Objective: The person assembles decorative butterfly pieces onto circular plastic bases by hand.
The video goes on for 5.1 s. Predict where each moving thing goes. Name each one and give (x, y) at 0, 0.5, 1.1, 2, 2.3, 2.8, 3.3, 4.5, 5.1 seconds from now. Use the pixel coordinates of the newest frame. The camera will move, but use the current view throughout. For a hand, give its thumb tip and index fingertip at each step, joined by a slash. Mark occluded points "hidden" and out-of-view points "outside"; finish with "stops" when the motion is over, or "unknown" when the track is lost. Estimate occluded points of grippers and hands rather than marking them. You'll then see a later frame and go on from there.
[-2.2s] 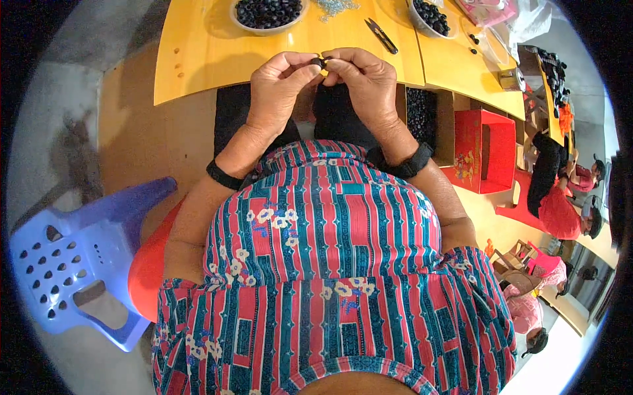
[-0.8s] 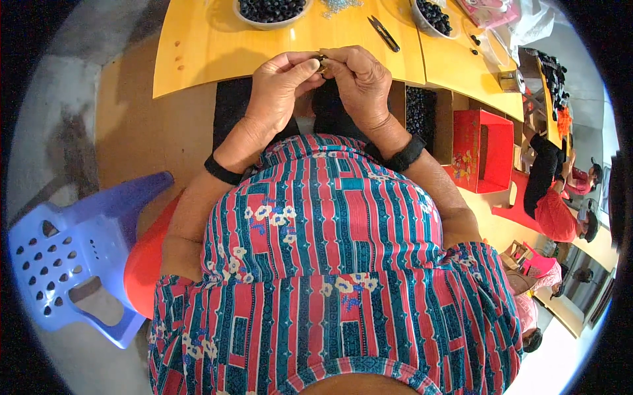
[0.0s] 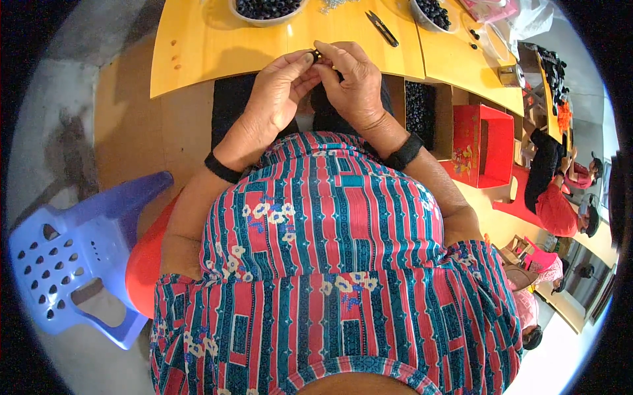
left hand: (301, 58)/(310, 55) (308, 60)/(313, 57) (308, 61)/(310, 53) (304, 55)/(311, 53) (301, 55)/(308, 52) (305, 54)/(317, 53) (316, 60)/(318, 53) (318, 67)/(314, 58) (315, 70)/(313, 65)

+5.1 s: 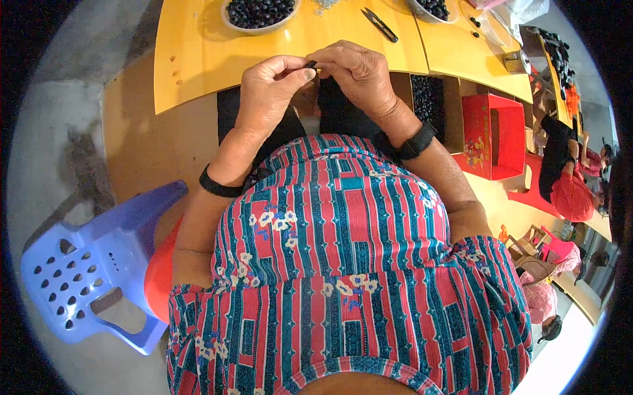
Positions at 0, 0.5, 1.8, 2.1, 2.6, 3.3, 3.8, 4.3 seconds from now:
left hand: (310, 73)/(309, 69) (305, 67)/(305, 61) (309, 72)/(312, 66) (317, 76)/(312, 68) (314, 73)/(304, 55) (311, 68)/(299, 53) stops

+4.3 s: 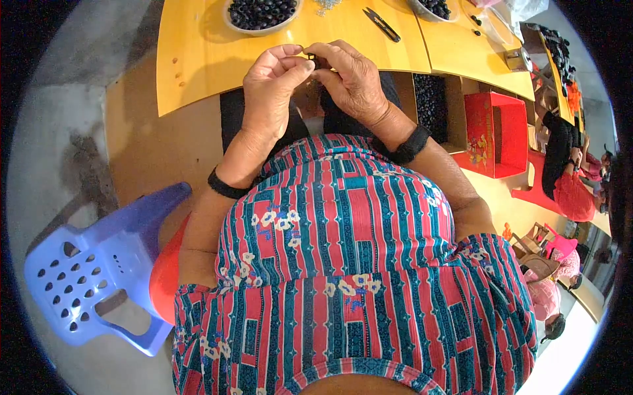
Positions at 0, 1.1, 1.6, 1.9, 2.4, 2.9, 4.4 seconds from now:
left hand: (307, 64)/(301, 50) (295, 59)/(309, 48) (309, 67)/(308, 44) (307, 65)/(308, 43) (309, 65)/(311, 62) (313, 70)/(307, 65) (310, 73)/(309, 69)
right hand: (314, 73)/(313, 51) (315, 78)/(313, 57) (318, 72)/(319, 50) (318, 70)/(320, 48) (317, 72)/(315, 47) (324, 60)/(318, 57) (323, 64)/(321, 61)

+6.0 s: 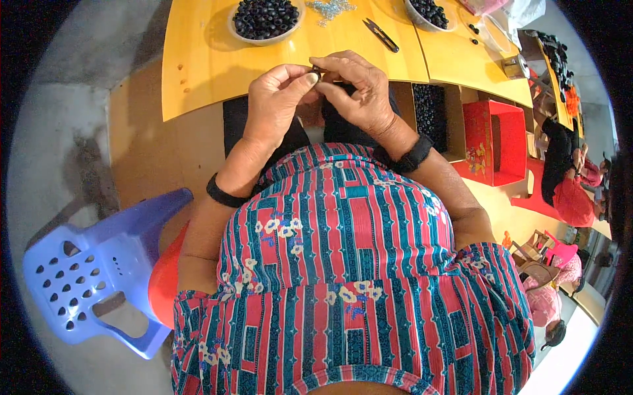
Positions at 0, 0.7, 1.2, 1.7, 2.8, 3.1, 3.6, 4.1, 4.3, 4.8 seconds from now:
small round black plastic piece: (316, 73) (317, 74) (317, 78) (317, 77) (320, 80) (320, 80) (327, 70) (425, 14) hidden hidden
left hand: (313, 76)/(314, 76) (320, 82)/(318, 69) (327, 88)/(321, 65) (320, 81)/(318, 63) (335, 95)/(322, 64) (331, 95)/(322, 73) (318, 82)/(316, 64) (296, 90)/(303, 78) (297, 92)/(302, 81) (307, 91)/(311, 78)
right hand: (322, 82)/(318, 65) (320, 85)/(318, 64) (322, 88)/(316, 68) (318, 89)/(316, 69) (318, 90)/(317, 71) (318, 91)/(316, 74) (322, 79)/(324, 65) (417, 15)/(425, 11) (419, 21)/(424, 21) (306, 29)/(305, 24)

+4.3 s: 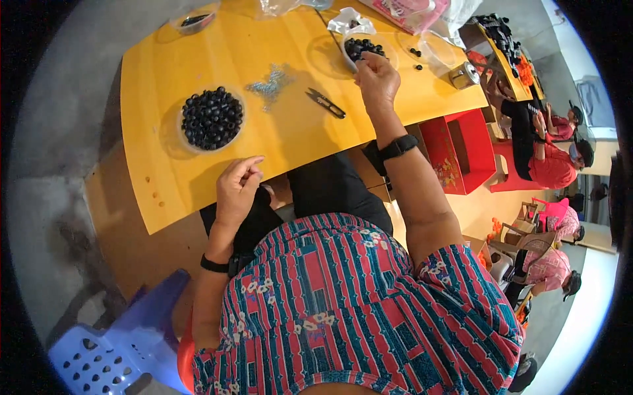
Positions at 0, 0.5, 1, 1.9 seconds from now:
right hand: (359, 61)/(365, 57) (250, 108)/(248, 103) (241, 110)/(240, 109) (231, 117)/(233, 112)

